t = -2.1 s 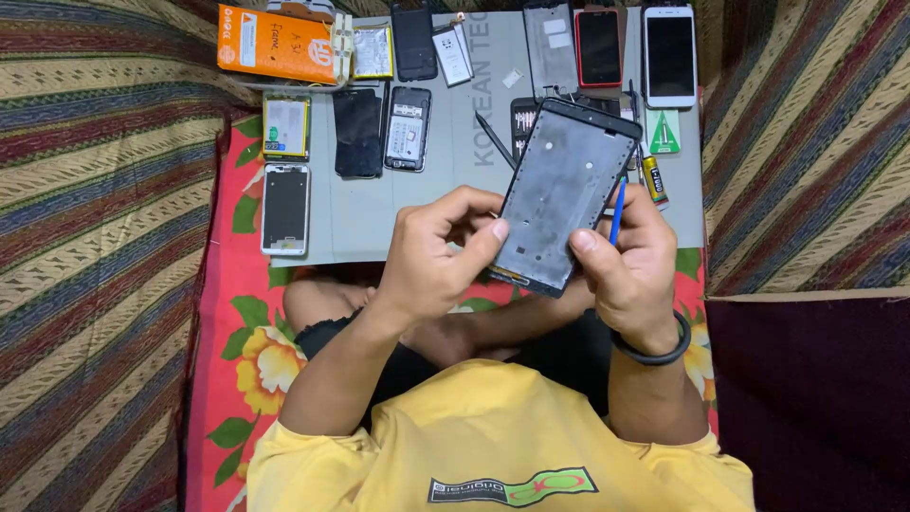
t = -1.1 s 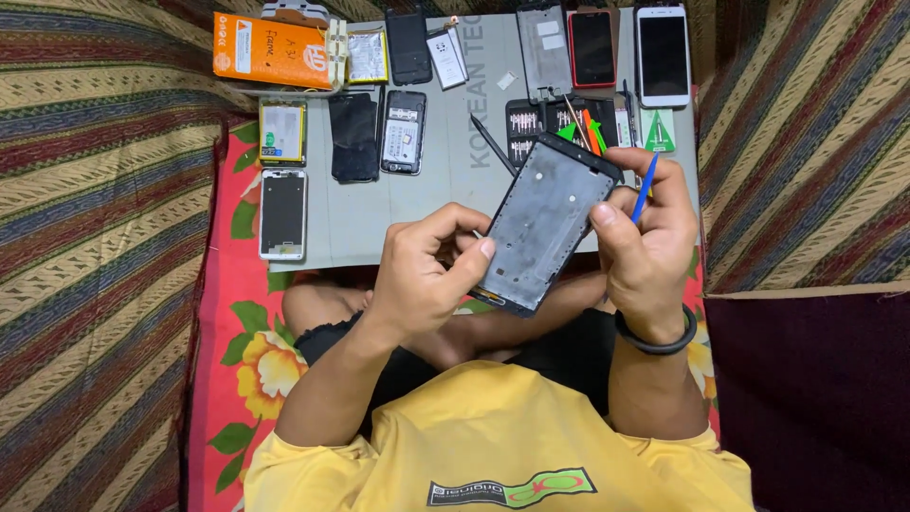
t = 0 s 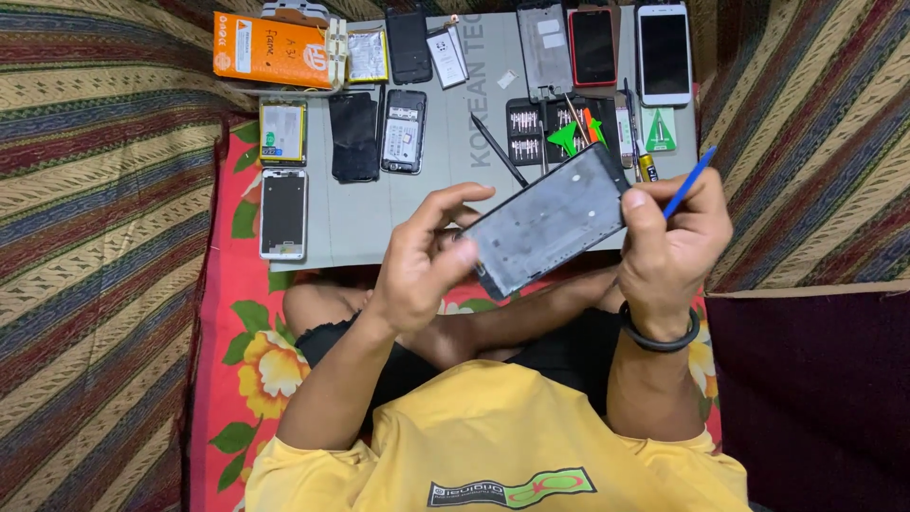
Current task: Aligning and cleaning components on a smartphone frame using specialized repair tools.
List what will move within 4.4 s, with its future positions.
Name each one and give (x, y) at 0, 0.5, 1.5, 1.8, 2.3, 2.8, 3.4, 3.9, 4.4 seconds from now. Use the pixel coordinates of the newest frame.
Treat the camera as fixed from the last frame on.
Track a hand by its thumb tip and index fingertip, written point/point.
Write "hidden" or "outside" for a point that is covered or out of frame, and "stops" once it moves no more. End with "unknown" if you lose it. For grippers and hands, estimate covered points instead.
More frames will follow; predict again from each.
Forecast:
blue plastic spudger: (684, 189) (693, 194) (685, 195) (680, 193) (682, 205) (691, 208) (685, 230) (678, 238) (691, 234)
left hand: (470, 245)/(484, 195) (516, 318)/(472, 201) (511, 312)/(454, 200) (511, 307)/(455, 197) (489, 269)/(459, 175) (467, 261)/(465, 178) (463, 250)/(468, 193) (455, 232)/(465, 195) (449, 237)/(470, 191)
right hand: (638, 187)/(643, 190) (645, 188)/(653, 191) (634, 206)/(641, 160) (629, 201)/(643, 157) (634, 209)/(648, 171) (640, 208)/(659, 171) (632, 213)/(660, 181) (627, 219)/(661, 183) (638, 222)/(676, 183)

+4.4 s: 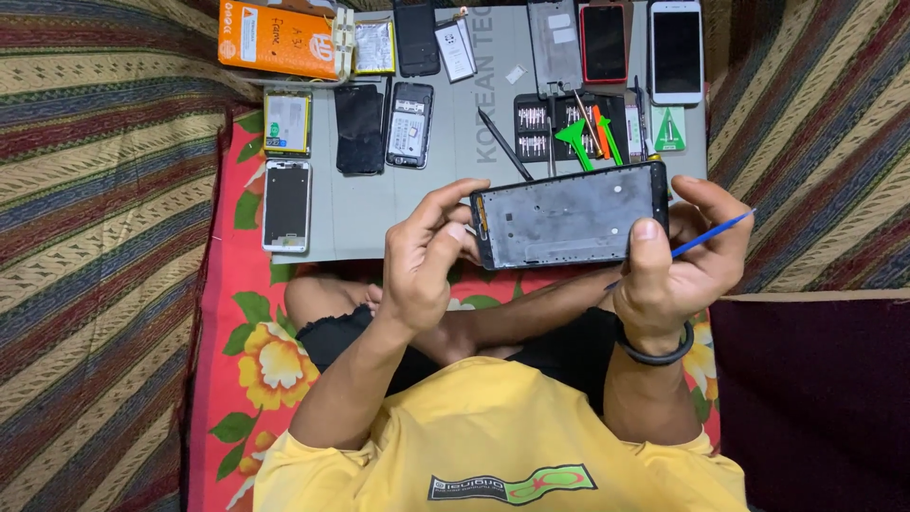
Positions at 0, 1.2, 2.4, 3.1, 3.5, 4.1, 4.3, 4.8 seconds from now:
black smartphone frame with grey metal plate: (569, 216) (555, 229) (557, 215) (549, 226) (550, 223) (555, 223) stops
blue plastic spudger: (704, 238) (683, 255) (684, 232) (674, 253) (672, 242) (680, 241) (679, 248) (684, 236)
left hand: (456, 234)/(479, 188) (460, 226)/(474, 202) (461, 230)/(478, 190) (453, 205)/(473, 193) (453, 188)/(473, 192) (456, 217)/(470, 196) (455, 210)/(472, 197) (460, 204)/(474, 198)
right hand: (650, 224)/(689, 185) (632, 228)/(667, 197) (634, 212)/(675, 180) (625, 240)/(668, 201) (623, 222)/(670, 188) (633, 218)/(677, 188) (630, 222)/(676, 188) (630, 218)/(678, 179)

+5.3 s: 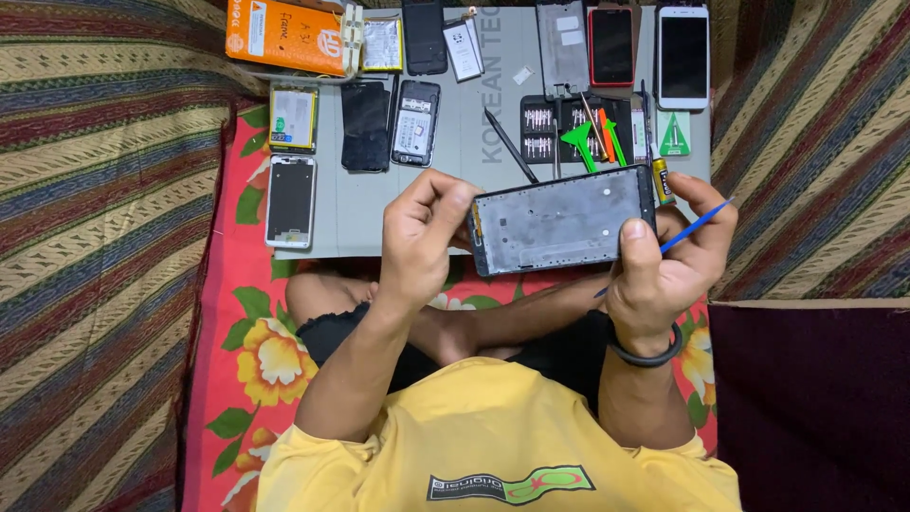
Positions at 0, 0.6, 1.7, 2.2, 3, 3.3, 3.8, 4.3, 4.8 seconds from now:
black smartphone frame with grey metal plate: (562, 220) (559, 222) (556, 218) (557, 219) (544, 225) (553, 220) (554, 219) (547, 222) (544, 224)
blue plastic spudger: (688, 230) (683, 234) (680, 220) (678, 221) (661, 220) (674, 214) (673, 216) (661, 223) (656, 224)
left hand: (461, 191)/(476, 198) (460, 206)/(475, 193) (455, 182)/(474, 198) (467, 204)/(477, 196) (483, 200)/(462, 209) (458, 198)/(473, 198) (464, 209)/(481, 199) (469, 204)/(474, 199) (480, 203)/(472, 205)
right hand: (639, 217)/(681, 182) (634, 218)/(677, 185) (629, 212)/(663, 176) (630, 211)/(669, 175) (613, 214)/(646, 174) (626, 207)/(657, 171) (626, 209)/(657, 173) (616, 214)/(645, 176) (614, 215)/(639, 177)

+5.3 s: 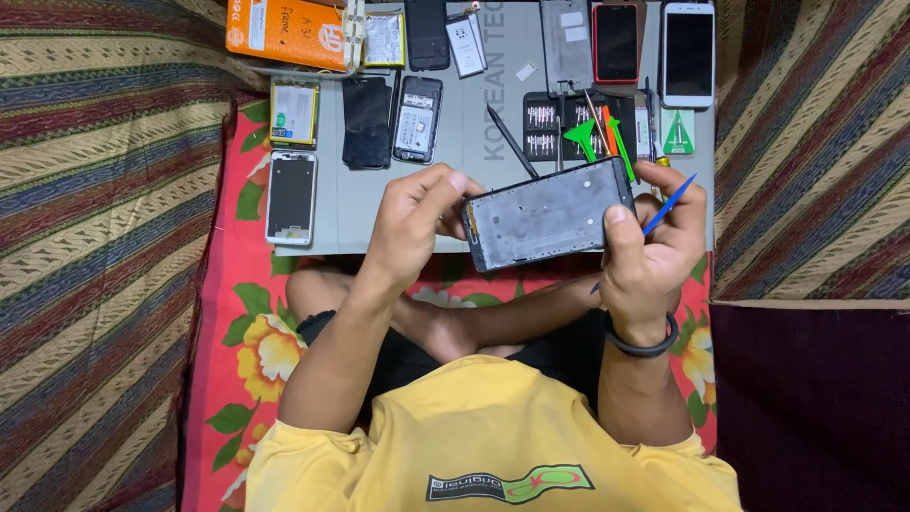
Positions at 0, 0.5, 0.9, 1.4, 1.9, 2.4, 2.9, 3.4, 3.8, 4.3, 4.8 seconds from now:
black smartphone frame with grey metal plate: (549, 215) (551, 217) (538, 223) (530, 225) (541, 219) (527, 224) (522, 233) (522, 227) (523, 230) (516, 233) (514, 232)
blue plastic spudger: (664, 210) (664, 211) (647, 215) (640, 211) (653, 205) (628, 215) (620, 217) (621, 210) (624, 210) (615, 214) (610, 211)
left hand: (462, 177)/(474, 198) (469, 204)/(481, 200) (476, 204)/(470, 212) (490, 205)/(460, 224) (474, 208)/(488, 201) (478, 205)/(476, 210) (494, 211)/(459, 231) (470, 198)/(488, 202) (472, 218)/(489, 210) (481, 211)/(484, 218) (490, 194)/(471, 228)
right hand: (623, 204)/(647, 169) (619, 204)/(647, 169) (605, 213)/(628, 174) (595, 207)/(615, 169) (607, 201)/(629, 166) (589, 211)/(604, 172) (577, 216)/(590, 175) (580, 208)/(591, 172) (583, 210)/(595, 172) (572, 215)/(582, 176) (570, 212)/(582, 174)

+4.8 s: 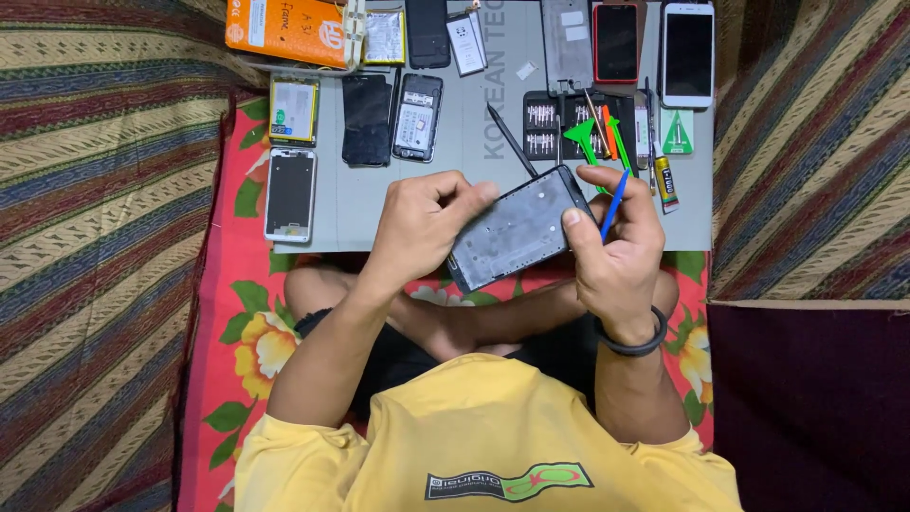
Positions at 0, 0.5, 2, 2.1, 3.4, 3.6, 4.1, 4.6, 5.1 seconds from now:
blue plastic spudger: (613, 209) (620, 202) (597, 206) (599, 204) (593, 201) (589, 204) (585, 204) (592, 197) (579, 209)
left hand: (493, 190)/(474, 225) (468, 221)/(491, 205) (500, 185)/(456, 229) (488, 176)/(462, 227) (484, 206)/(484, 211) (489, 204)/(481, 214) (502, 188)/(471, 218) (484, 211)/(491, 195) (483, 204)/(488, 204)
right hand: (573, 210)/(585, 171) (580, 204)/(592, 166) (560, 213)/(563, 178) (561, 211)/(566, 175) (558, 210)/(555, 169) (555, 213)/(552, 172) (552, 212)/(548, 171) (557, 209)/(553, 169) (546, 214)/(539, 172)

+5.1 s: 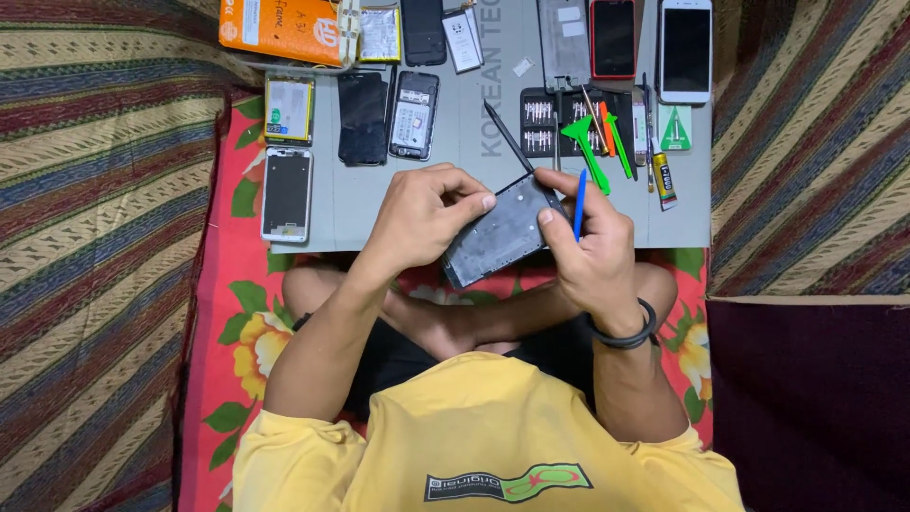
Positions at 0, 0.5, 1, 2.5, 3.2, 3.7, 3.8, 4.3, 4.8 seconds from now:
black smartphone frame with grey metal plate: (502, 232) (493, 238) (494, 236) (487, 248) (486, 256) (482, 257) (484, 257) (482, 259) (490, 259)
blue plastic spudger: (579, 208) (567, 211) (572, 202) (558, 198) stops
left hand: (483, 204)/(488, 203) (498, 195)/(469, 218) (482, 181)/(478, 207) (483, 170)/(468, 228) (476, 207)/(492, 213) (488, 191)/(483, 226) (492, 188)/(472, 232) (483, 169)/(466, 230) (480, 204)/(500, 188)
right hand: (546, 213)/(539, 171) (535, 218)/(523, 182) (542, 214)/(533, 179) (526, 211)/(514, 186) (525, 221)/(512, 193) (526, 222)/(514, 194) (526, 221)/(514, 193) (522, 220)/(516, 198) (529, 217)/(521, 198)

